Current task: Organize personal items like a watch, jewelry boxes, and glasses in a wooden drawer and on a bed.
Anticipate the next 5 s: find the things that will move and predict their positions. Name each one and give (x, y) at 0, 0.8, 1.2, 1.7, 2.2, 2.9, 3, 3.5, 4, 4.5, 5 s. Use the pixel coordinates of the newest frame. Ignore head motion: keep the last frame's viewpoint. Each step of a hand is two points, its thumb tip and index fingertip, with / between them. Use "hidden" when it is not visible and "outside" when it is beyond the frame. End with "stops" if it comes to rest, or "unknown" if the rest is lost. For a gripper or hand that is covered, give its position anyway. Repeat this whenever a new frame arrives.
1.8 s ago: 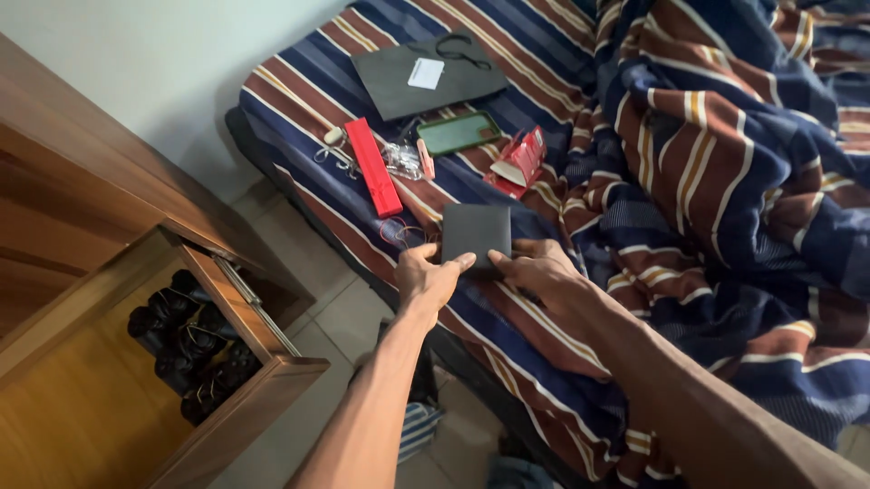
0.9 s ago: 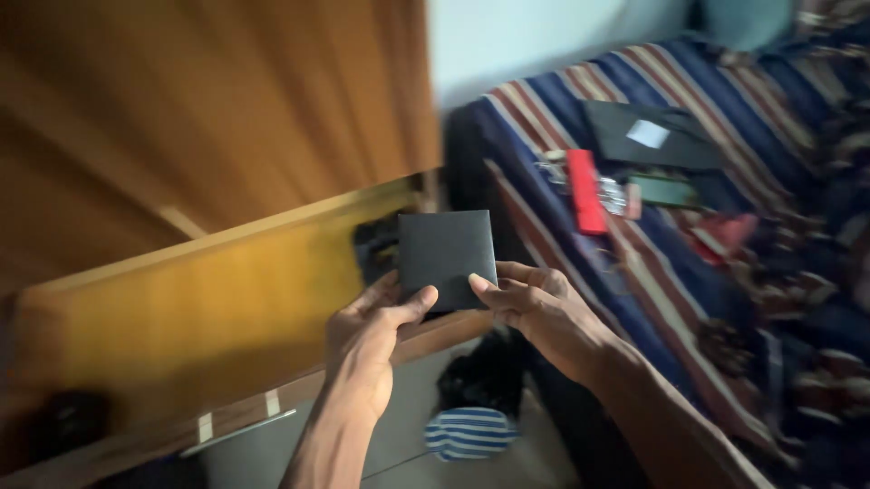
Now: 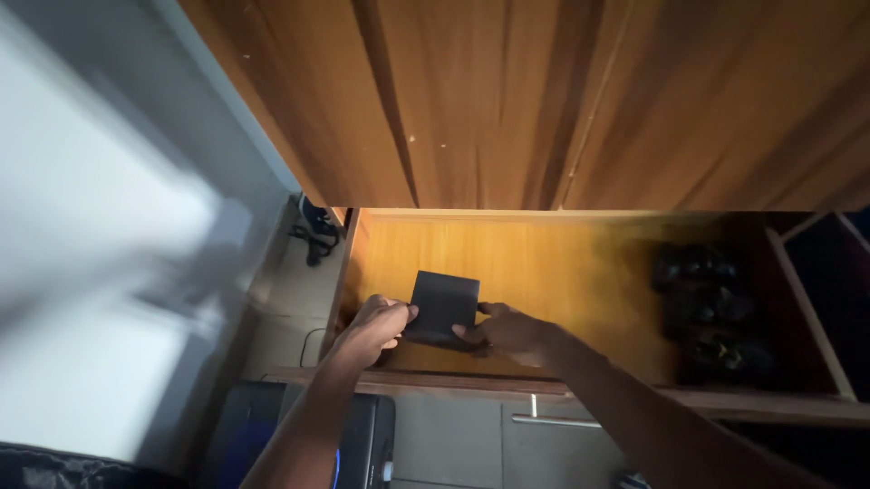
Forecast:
black square box: (443, 308) (414, 342) (409, 347) (409, 323) (375, 326) stops
left hand: (414, 308)/(415, 319) (374, 345)/(358, 335) (376, 346)/(363, 332) (429, 334)/(409, 330) (687, 377)/(622, 329) outside outside outside outside outside outside
right hand: (455, 328)/(459, 311) (416, 363)/(423, 348) (418, 362)/(428, 360) (462, 332)/(462, 325) (675, 363)/(659, 341) outside outside outside outside outside outside

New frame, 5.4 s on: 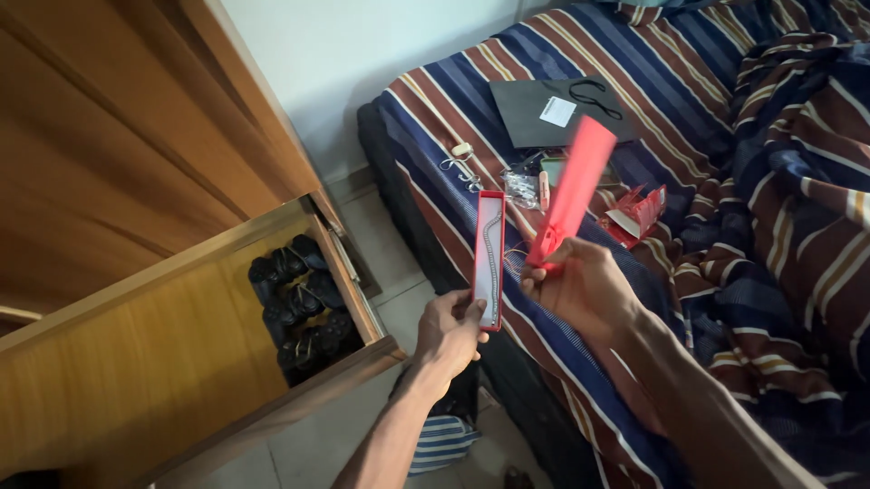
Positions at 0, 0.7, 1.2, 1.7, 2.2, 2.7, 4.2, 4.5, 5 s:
long red box lid with bow: (572, 192) (483, 213) (411, 249) (292, 303) (147, 365) (58, 426) (84, 450) (83, 454) (17, 477)
long red jewelry box base with white lining: (488, 261) (440, 312) (369, 337) (263, 343) (132, 387) (36, 448) (67, 468) (68, 469) outside
left hand: (482, 299)/(482, 298) (444, 362)/(449, 354) (395, 389)/(391, 356) (318, 391)/(309, 339) (176, 427)/(198, 362) (83, 479)/(133, 421) (89, 453)/(132, 417) (83, 454)/(126, 414) (31, 469)/(96, 426)
right hand: (555, 251)/(543, 251) (462, 269)/(471, 254) (398, 293)/(440, 268) (288, 340)/(335, 278) (178, 416)/(208, 334) outside/(119, 411) outside/(182, 433) outside/(217, 466) outside

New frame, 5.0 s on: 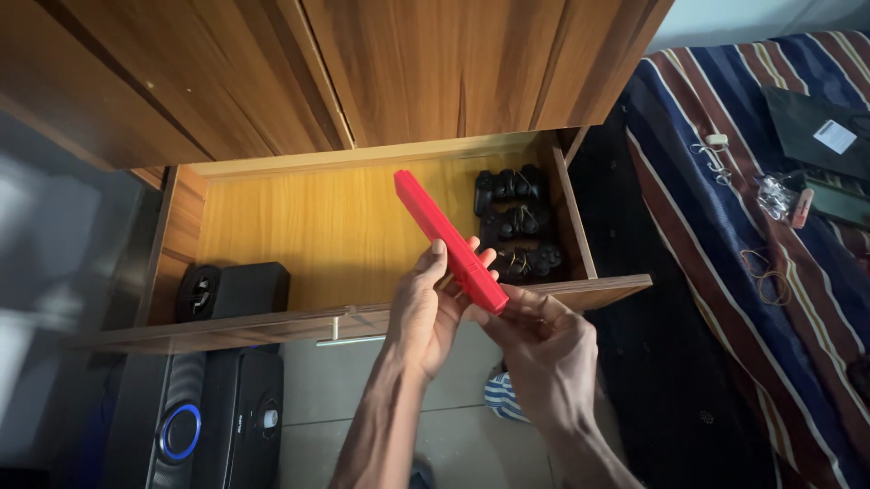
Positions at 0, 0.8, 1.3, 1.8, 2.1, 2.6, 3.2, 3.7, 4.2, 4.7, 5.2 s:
long red box lid with bow: (450, 240) (291, 317) (189, 322) (302, 243) (332, 256) (376, 276) (377, 295) (365, 298) (366, 295) (372, 268) (313, 261)
long red jewelry box base with white lining: (447, 246) (300, 317) (205, 324) (312, 248) (340, 261) (382, 281) (382, 301) (370, 304) (371, 301) (378, 272) (319, 266)
left hand: (435, 243)/(458, 236) (296, 320)/(299, 312) (129, 324)/(119, 322) (225, 245)/(231, 259) (265, 255)/(263, 252) (316, 284)/(320, 291) (336, 287)/(338, 292) (336, 281)/(339, 286) (330, 288)/(335, 288) (356, 277)/(359, 263) (319, 240)/(315, 218)
right hand: (479, 315)/(495, 294) (340, 370)/(348, 359) (270, 324)/(274, 318) (366, 227)/(370, 232) (389, 240)/(394, 246) (421, 260)/(428, 258) (409, 275)/(411, 276) (409, 272)/(409, 271) (403, 282)/(410, 277) (395, 244)/(398, 249) (324, 214)/(322, 198)

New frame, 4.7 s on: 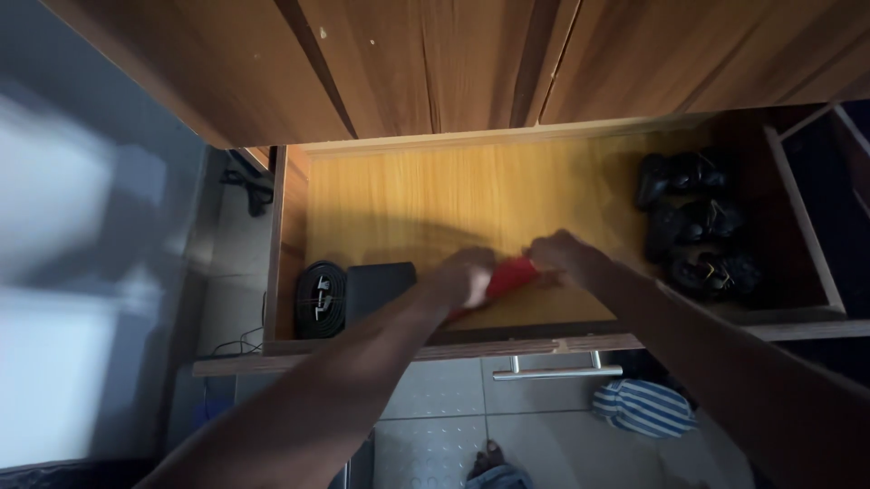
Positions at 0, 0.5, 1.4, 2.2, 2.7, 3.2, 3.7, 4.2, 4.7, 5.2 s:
long red box lid with bow: (500, 280) (440, 267) (432, 270) (444, 258) stops
long red jewelry box base with white lining: (502, 284) (441, 271) (433, 274) (438, 268) stops
left hand: (488, 292)/(492, 276) (449, 243)/(444, 217) (419, 239)/(395, 229) (403, 329)/(406, 311) (469, 306)/(463, 303) (847, 384)/(808, 364) outside outside outside outside
right hand: (525, 254)/(524, 258) (462, 215)/(454, 193) (456, 275)/(460, 246) (450, 323)/(452, 328) (502, 285)/(497, 263) outside/(831, 327) outside outside outside outside

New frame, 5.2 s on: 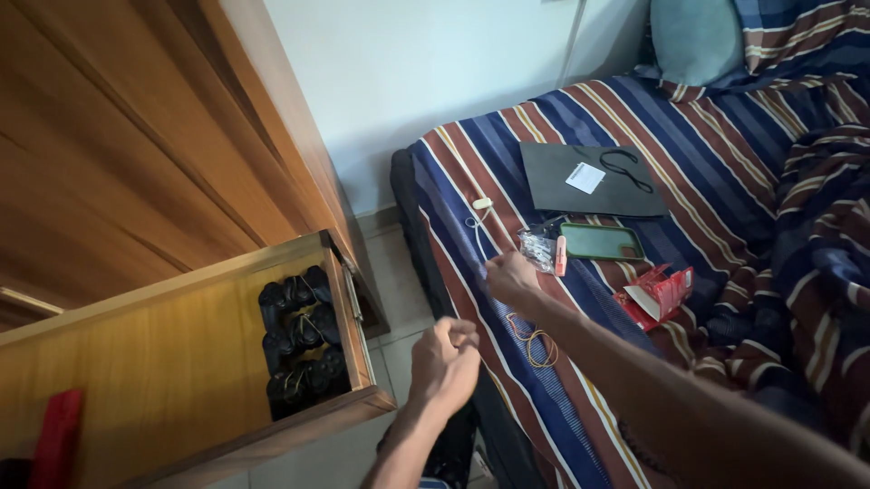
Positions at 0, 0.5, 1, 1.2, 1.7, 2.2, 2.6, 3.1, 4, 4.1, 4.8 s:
long red box lid with bow: (57, 440) (57, 440) (57, 440) (57, 440) (46, 431) (34, 420) (67, 442) (62, 440) outside outside outside
long red jewelry box base with white lining: (58, 443) (58, 443) (58, 443) (58, 443) (71, 442) (85, 442) (95, 441) (106, 433) (103, 427) (102, 427) (71, 409)
silver chain: (480, 242) (491, 340) (320, 422) (172, 458) outside outside (31, 470) (110, 450) (67, 429) (42, 442) outside
left hand: (472, 336)/(468, 329) (470, 326)/(496, 339) (333, 404)/(359, 395) (165, 436)/(210, 417) outside (72, 455)/(54, 447) (104, 423)/(65, 400) (112, 414)/(81, 408) (79, 410)/(37, 412) (103, 398)/(76, 401) (76, 367)/(103, 373)
right hand: (486, 264)/(487, 271) (479, 356)/(471, 362) (409, 329)/(380, 340) (237, 355)/(197, 393) (47, 437)/(9, 439) outside (27, 418)/(39, 430) (98, 408)/(112, 428) (42, 373)/(64, 370) (20, 362)/(50, 369) outside

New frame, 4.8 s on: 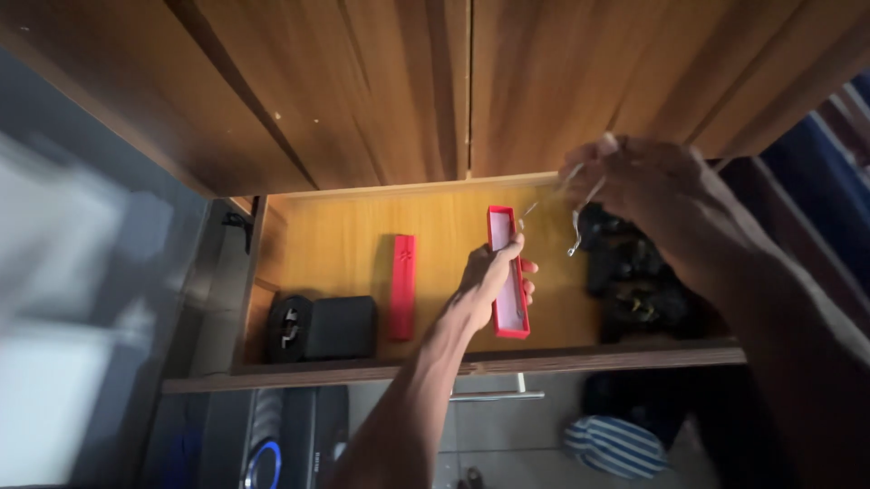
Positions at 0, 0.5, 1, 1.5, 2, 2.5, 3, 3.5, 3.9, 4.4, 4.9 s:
long red jewelry box base with white lining: (507, 272) (612, 329) (648, 327) (658, 348) (657, 342) (637, 338) (643, 337) (642, 330) (632, 329) stops
silver chain: (574, 204) (721, 197) (751, 249) (785, 242) (740, 319) (689, 359) (704, 382) (720, 422) (710, 428) (685, 411) (687, 356)
left hand: (524, 241)/(522, 251) (571, 270)/(624, 298) (594, 269)/(659, 293) (597, 284)/(669, 313) (617, 283)/(668, 312) (634, 304)/(651, 311) (630, 284)/(651, 308) (607, 280)/(662, 307) (614, 283)/(652, 307) (624, 297)/(640, 303) (629, 294)/(643, 307)
right hand: (598, 166)/(572, 178) (821, 80)/(753, 105) (869, 179)/(769, 206) outside/(841, 155) (822, 274)/(748, 278) (750, 394)/(715, 408) (753, 428)/(725, 418) (703, 368)/(667, 380) (699, 382)/(660, 385) (701, 457)/(664, 448) (737, 369)/(685, 365)

